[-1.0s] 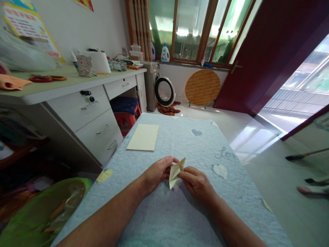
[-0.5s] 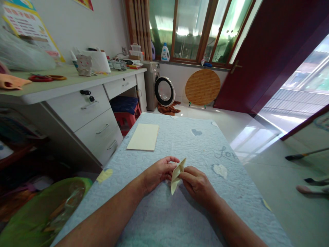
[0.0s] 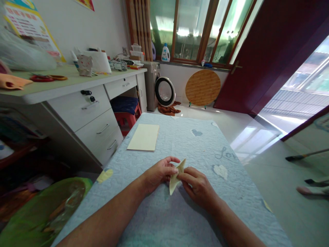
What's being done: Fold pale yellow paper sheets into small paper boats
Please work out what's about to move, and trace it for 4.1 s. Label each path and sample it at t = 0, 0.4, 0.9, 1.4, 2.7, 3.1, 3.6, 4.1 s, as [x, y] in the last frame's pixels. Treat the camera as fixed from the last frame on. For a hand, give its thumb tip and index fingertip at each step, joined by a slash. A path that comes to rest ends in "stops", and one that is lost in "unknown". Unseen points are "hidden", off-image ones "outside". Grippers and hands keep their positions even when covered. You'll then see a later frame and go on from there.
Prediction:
pale yellow paper boat: [176, 176] [177, 174] [178, 172] [214, 135] [216, 129] stops
left hand: [179, 172]/[180, 163] [177, 170]/[179, 163] [179, 165]/[180, 162] [184, 167]/[183, 164] [184, 176]/[188, 172] [183, 177]/[188, 173] [184, 175]/[188, 173] [183, 175]/[188, 175]
right hand: [183, 179]/[175, 179] [184, 181]/[176, 180] [185, 176]/[179, 179] [216, 143]/[212, 141] [216, 132]/[218, 131] [215, 131]/[218, 130] [210, 143]/[207, 144] [206, 151]/[204, 152]

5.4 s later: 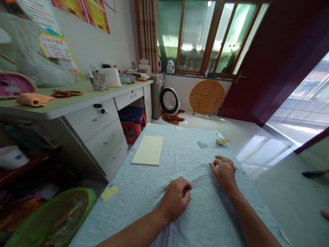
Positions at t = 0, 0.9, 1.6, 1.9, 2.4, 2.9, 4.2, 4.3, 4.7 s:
pale yellow paper sheet: [149, 150] [149, 150] [151, 148] [152, 148] [149, 149] [149, 149] [176, 168] [178, 172] [181, 183]
left hand: [187, 194]/[192, 194] [175, 173]/[177, 174] [143, 155]/[145, 152] [153, 162]/[152, 155] [155, 172]/[162, 170] [153, 174]/[156, 177] [171, 178]/[168, 159] [172, 177]/[172, 168] [172, 192]/[173, 198]
right hand: [211, 164]/[212, 167] [156, 165]/[153, 159] [160, 160]/[157, 162] [162, 159]/[160, 162] [158, 164]/[156, 162] [161, 160]/[156, 161] [192, 178]/[187, 179] [194, 185]/[189, 187] [196, 197]/[191, 196]

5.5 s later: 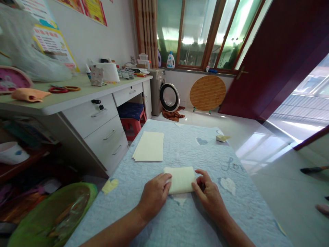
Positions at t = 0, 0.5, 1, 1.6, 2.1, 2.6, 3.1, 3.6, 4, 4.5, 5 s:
left hand: [168, 182]/[173, 178] [169, 183]/[175, 179] [169, 186]/[174, 183] [168, 187]/[172, 183] [167, 187]/[171, 179] [167, 186]/[171, 178] [167, 185]/[171, 178] [167, 185]/[171, 178] [167, 186]/[171, 178] [169, 186]/[171, 180] [173, 193]/[177, 188]
right hand: [194, 182]/[194, 174] [194, 185]/[193, 183] stops

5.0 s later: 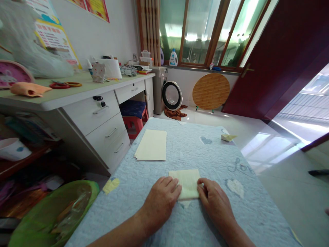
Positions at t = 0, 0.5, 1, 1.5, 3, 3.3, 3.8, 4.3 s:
pale yellow paper sheet: [187, 183] [186, 183] [185, 181] [185, 182] [188, 179] [194, 184] [190, 185] [195, 187]
left hand: [177, 194]/[181, 190] [188, 224]/[186, 193] [185, 222]/[185, 193] [174, 223]/[177, 199] [185, 195]/[187, 198] [185, 189]/[193, 191] [188, 194]/[191, 197] [182, 194]/[185, 195]
right hand: [200, 186]/[197, 185] [201, 186]/[197, 186] [191, 202]/[185, 204] [182, 225]/[178, 199] [203, 195]/[197, 197] [207, 194]/[201, 188] [199, 195]/[196, 203] [206, 193]/[200, 188]

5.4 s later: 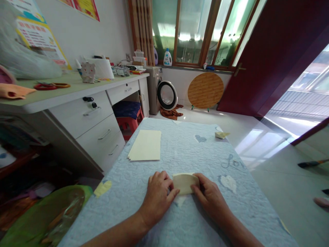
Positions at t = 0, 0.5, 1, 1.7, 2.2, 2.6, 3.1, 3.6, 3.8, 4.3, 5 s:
left hand: [177, 190]/[174, 192] [174, 189]/[176, 183] [177, 192]/[183, 189] [178, 193]/[183, 185] [178, 196]/[183, 186] [184, 208]/[184, 189] [180, 203]/[182, 190] [171, 202]/[176, 200] [172, 200]/[177, 198] [170, 201]/[174, 201] [173, 196]/[174, 200]
right hand: [193, 185]/[190, 181] [194, 185]/[192, 175] [194, 184]/[192, 172] [194, 184]/[193, 171] [196, 181]/[197, 168] [197, 183]/[197, 168] [189, 195]/[184, 199] [183, 205]/[179, 197] [182, 206]/[178, 194] [198, 203]/[192, 200] [202, 191]/[203, 197]

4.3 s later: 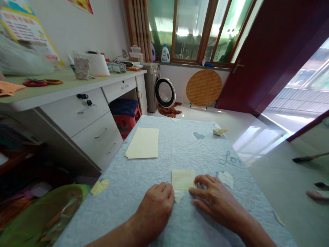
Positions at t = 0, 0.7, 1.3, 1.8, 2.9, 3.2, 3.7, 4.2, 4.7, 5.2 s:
left hand: [169, 197]/[173, 198] [171, 193]/[172, 197] [170, 188]/[176, 188] [169, 187]/[177, 185] [170, 188]/[175, 185] [171, 187]/[175, 186] [172, 183]/[174, 184] [168, 183]/[172, 183] [172, 197]/[180, 190] [169, 199]/[178, 187]
right hand: [196, 200]/[190, 196] [200, 188]/[201, 193] [198, 186]/[194, 165] [199, 184]/[195, 190] [185, 191]/[185, 199] [186, 188]/[187, 198] [187, 187]/[188, 195] stops

